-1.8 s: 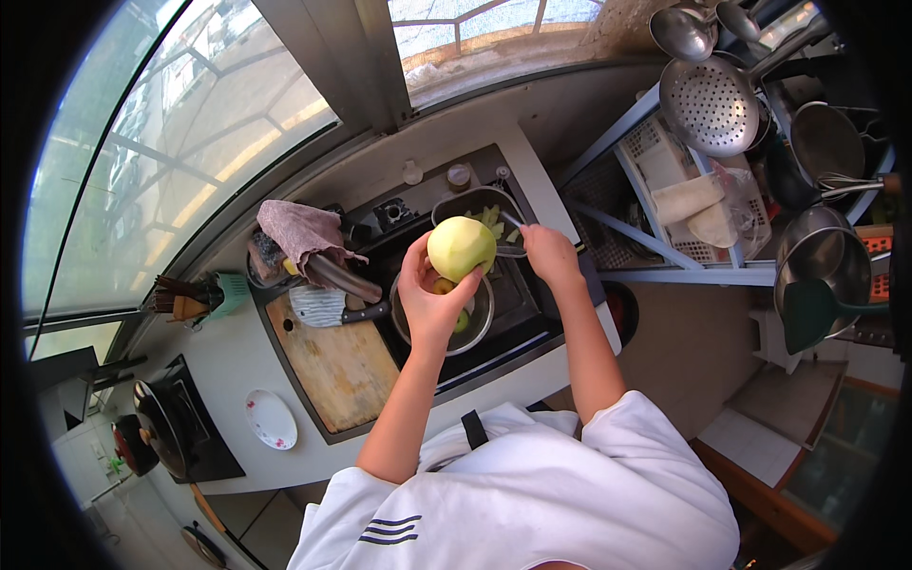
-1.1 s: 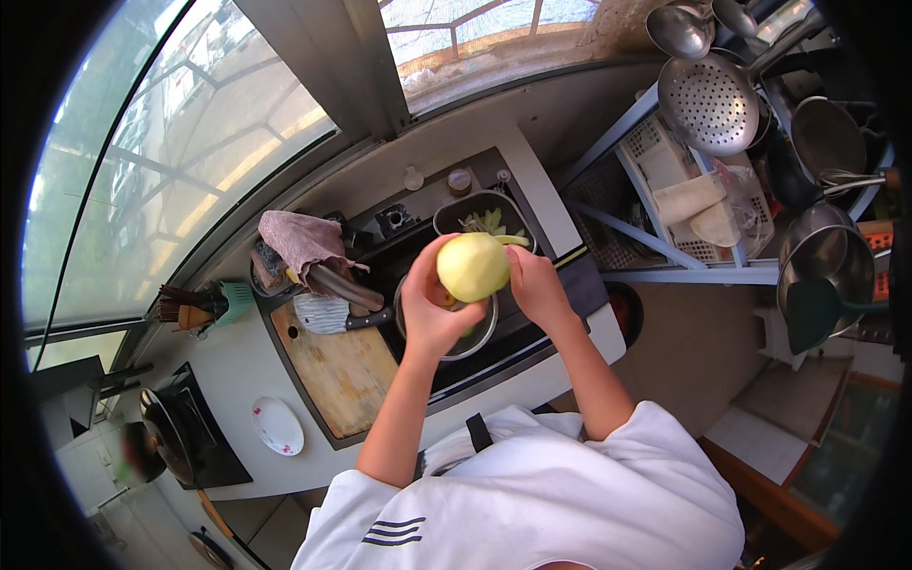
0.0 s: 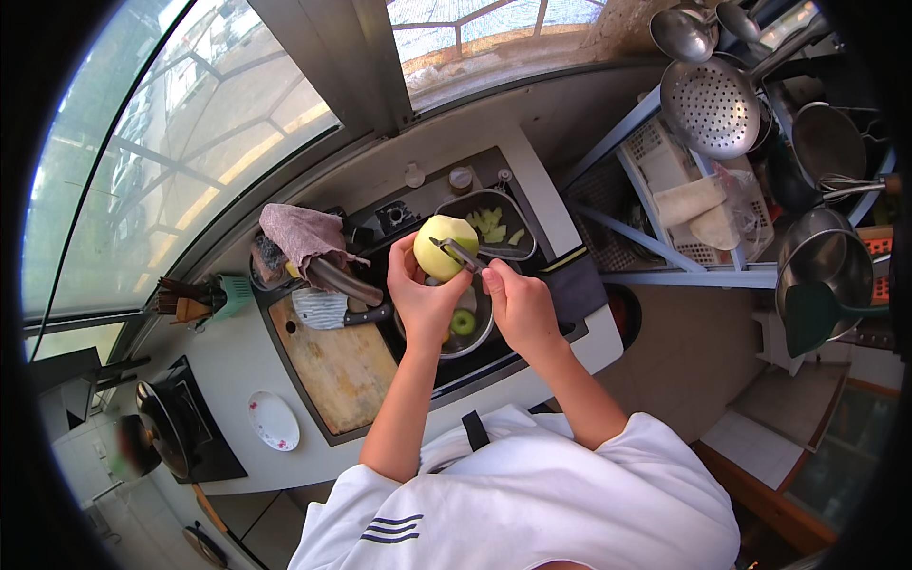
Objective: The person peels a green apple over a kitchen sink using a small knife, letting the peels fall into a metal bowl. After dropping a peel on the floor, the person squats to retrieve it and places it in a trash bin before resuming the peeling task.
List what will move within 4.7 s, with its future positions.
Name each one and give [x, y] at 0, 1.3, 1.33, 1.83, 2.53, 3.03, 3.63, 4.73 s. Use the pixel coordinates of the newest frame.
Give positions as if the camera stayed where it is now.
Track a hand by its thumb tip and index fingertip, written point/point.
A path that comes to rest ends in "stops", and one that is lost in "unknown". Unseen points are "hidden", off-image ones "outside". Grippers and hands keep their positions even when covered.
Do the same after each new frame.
peeled green apple: [445, 247] [437, 242] [433, 244] [437, 278] [438, 267] [435, 255] [421, 235] [435, 244]
metal peeler knife: [465, 256] [490, 238] [492, 237] [562, 185] [488, 224] [461, 256] [510, 213] [469, 241]
left hand: [468, 266]/[428, 234] [460, 251]/[426, 233] [455, 250]/[424, 233] [455, 286]/[429, 268] [459, 276]/[426, 260] [458, 269]/[421, 248] [436, 246]/[402, 226] [460, 258]/[417, 239]
right hand: [483, 270]/[489, 278] [502, 232]/[513, 245] [504, 233]/[516, 246] [555, 199]/[566, 202] [505, 237]/[496, 254] [479, 273]/[482, 286] [518, 221]/[519, 234] [482, 258]/[489, 266]

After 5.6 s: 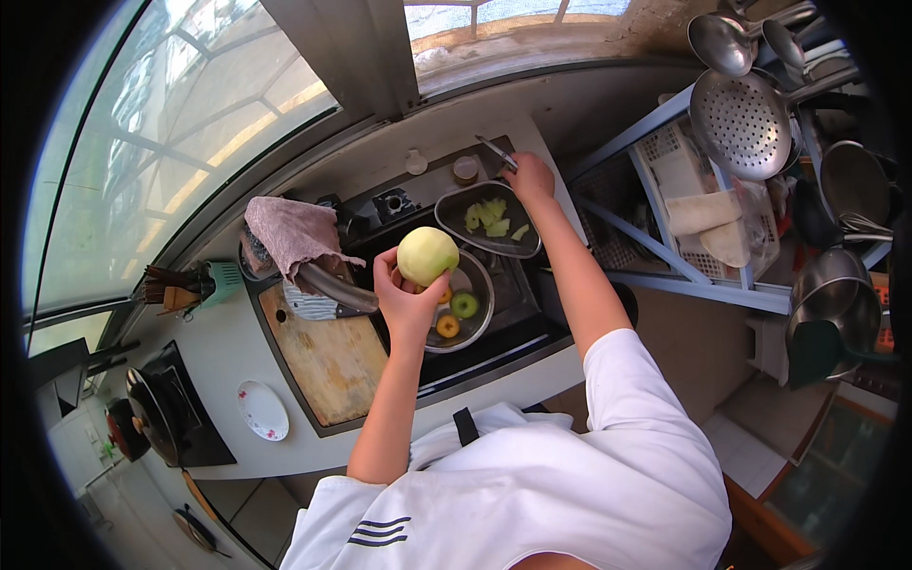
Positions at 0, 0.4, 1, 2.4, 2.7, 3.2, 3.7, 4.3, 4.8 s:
peeled green apple: [426, 256] [426, 259] [431, 262] [426, 233] [432, 233] [442, 233] [444, 228] [484, 239] [464, 235]
metal peeler knife: [500, 154] [508, 150] [512, 142] [512, 217] [520, 203] [465, 242] [503, 209] [528, 198] [480, 251]
left hand: [448, 272]/[407, 249] [446, 275]/[408, 252] [449, 276]/[410, 253] [435, 240]/[419, 217] [443, 241]/[422, 220] [466, 250]/[422, 225] [469, 252]/[424, 206] [489, 264]/[475, 223] [493, 255]/[439, 218]
right hand: [505, 171]/[512, 165] [508, 171]/[513, 164] [503, 160]/[510, 161] [517, 227]/[524, 244] [528, 221]/[527, 236] [479, 263]/[487, 271] [503, 223]/[506, 236] [488, 264]/[494, 211] [507, 271]/[515, 276]

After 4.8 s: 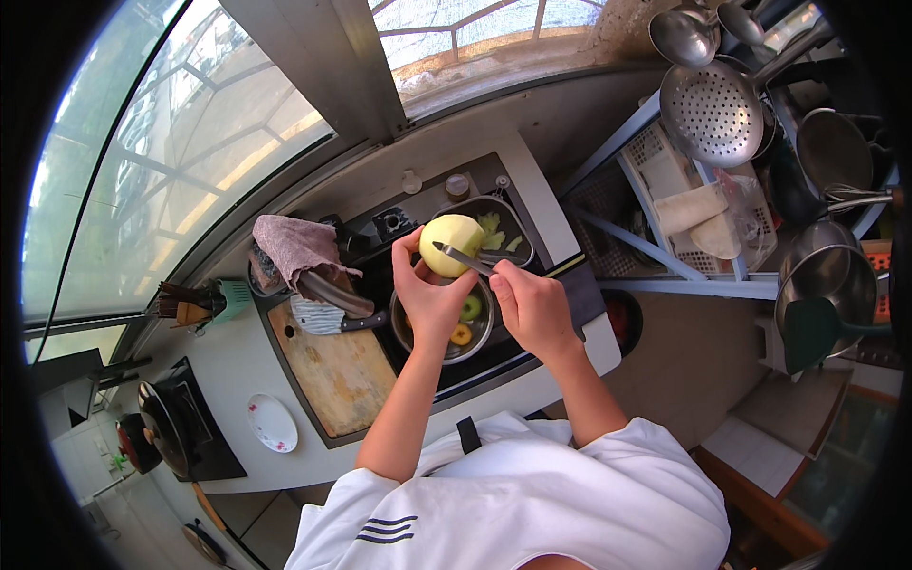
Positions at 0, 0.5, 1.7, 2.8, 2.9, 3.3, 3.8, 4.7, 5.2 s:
peeled green apple: [452, 245] [454, 254] [443, 248] [441, 244] [439, 244] [460, 261] [409, 321] [313, 391] [320, 404]
metal peeler knife: [466, 259] [487, 240] [458, 251] [455, 259] [454, 256] [470, 221] [522, 218] [565, 275] [553, 283]
left hand: [480, 262]/[428, 231] [480, 275]/[428, 237] [469, 263]/[422, 235] [426, 239]/[443, 241] [426, 239]/[441, 242] [462, 264]/[461, 255] [411, 325]/[409, 311] [296, 379]/[302, 380] [257, 378]/[244, 385]
right hand: [492, 276]/[501, 281] [501, 246]/[503, 262] [478, 266]/[486, 275] [471, 277]/[475, 282] [473, 274]/[479, 282] [488, 237]/[493, 243] [524, 229]/[535, 235] [565, 285]/[573, 278] [541, 314]/[569, 299]

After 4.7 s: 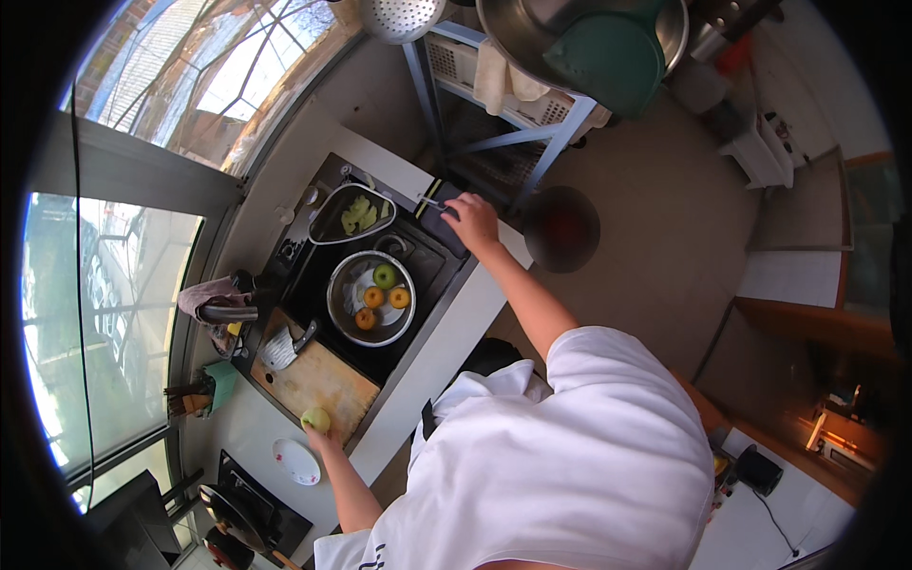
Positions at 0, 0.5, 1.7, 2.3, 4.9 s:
left hand: [302, 419]/[311, 419] [265, 429]/[260, 441] [448, 278]/[413, 270] [453, 265]/[425, 265] unknown
right hand: [445, 215]/[448, 205] [431, 251]/[443, 224] [592, 349]/[590, 352] [558, 272]/[557, 264] [449, 212]/[443, 202]

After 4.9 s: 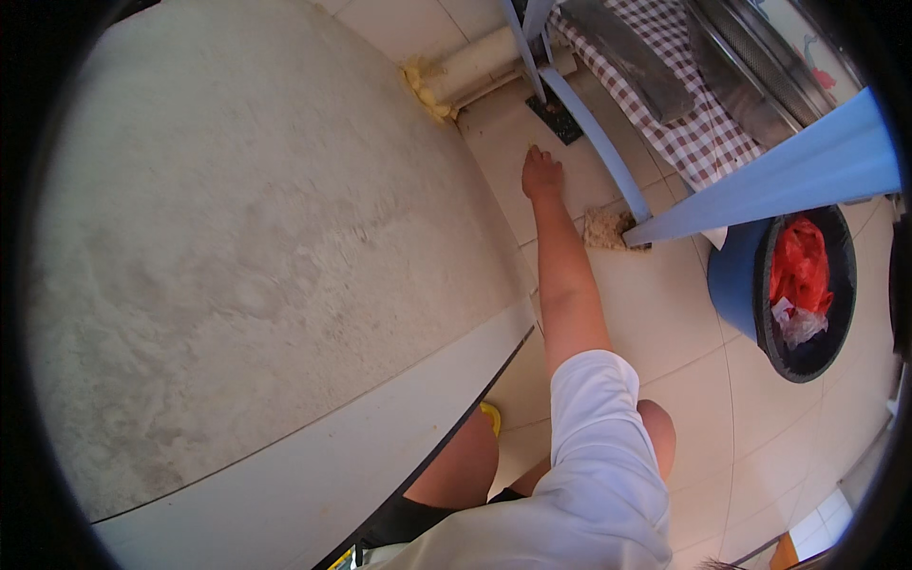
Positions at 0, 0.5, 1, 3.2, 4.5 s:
strip of apple peel: [533, 148] [517, 211] hidden hidden hidden
right hand: [531, 174]/[530, 152] [529, 231]/[527, 231] [808, 307]/[820, 293] unknown

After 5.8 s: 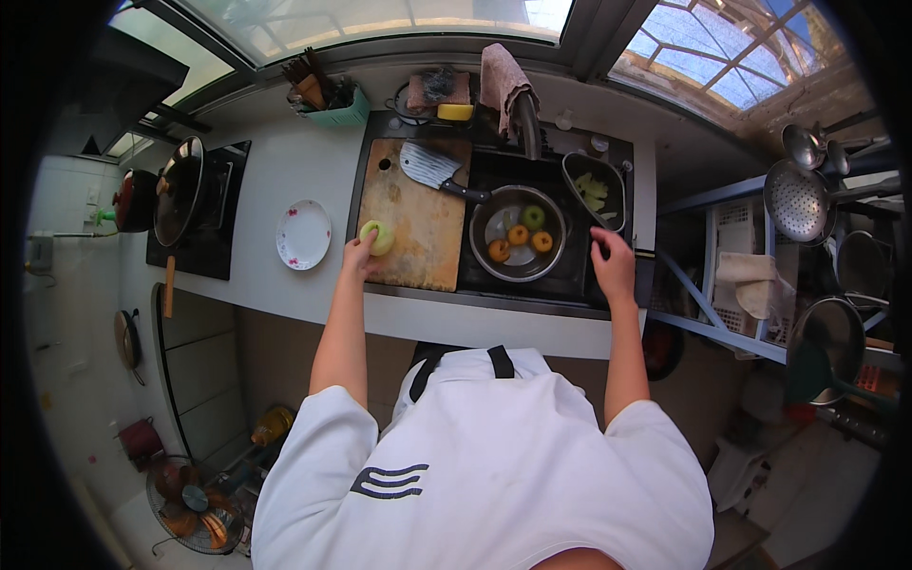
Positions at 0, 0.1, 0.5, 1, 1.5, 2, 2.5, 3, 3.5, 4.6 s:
peeled green apple: [376, 237] [381, 238] [414, 196] [502, 243] [489, 224] [489, 224] hidden hidden hidden hidden
metal peeler knife: [636, 256] [636, 256] [636, 256] [636, 256] [636, 256] [636, 256] [646, 270] [636, 210] [629, 189] [612, 199]
unpeeled green apple: [533, 218] [533, 218] [533, 218] [533, 218] [533, 218] [534, 220] [562, 210] [595, 197] [587, 178] [607, 187]
left hand: [377, 231]/[372, 236] [385, 235]/[378, 233] [426, 209]/[397, 185] [504, 251]/[498, 229] [534, 229]/[528, 208] [539, 218]/[525, 212] [544, 197]/[564, 207] [578, 185]/[589, 183] [573, 172]/[578, 178] [594, 200]/[596, 175]
right hand: [597, 241]/[596, 229] [592, 286]/[587, 279] [597, 311]/[594, 305] [566, 350]/[564, 345] [575, 371]/[575, 366] [624, 313]/[636, 303] [637, 289]/[644, 292] [616, 225]/[606, 229] [633, 213]/[628, 214] [612, 212]/[608, 222]

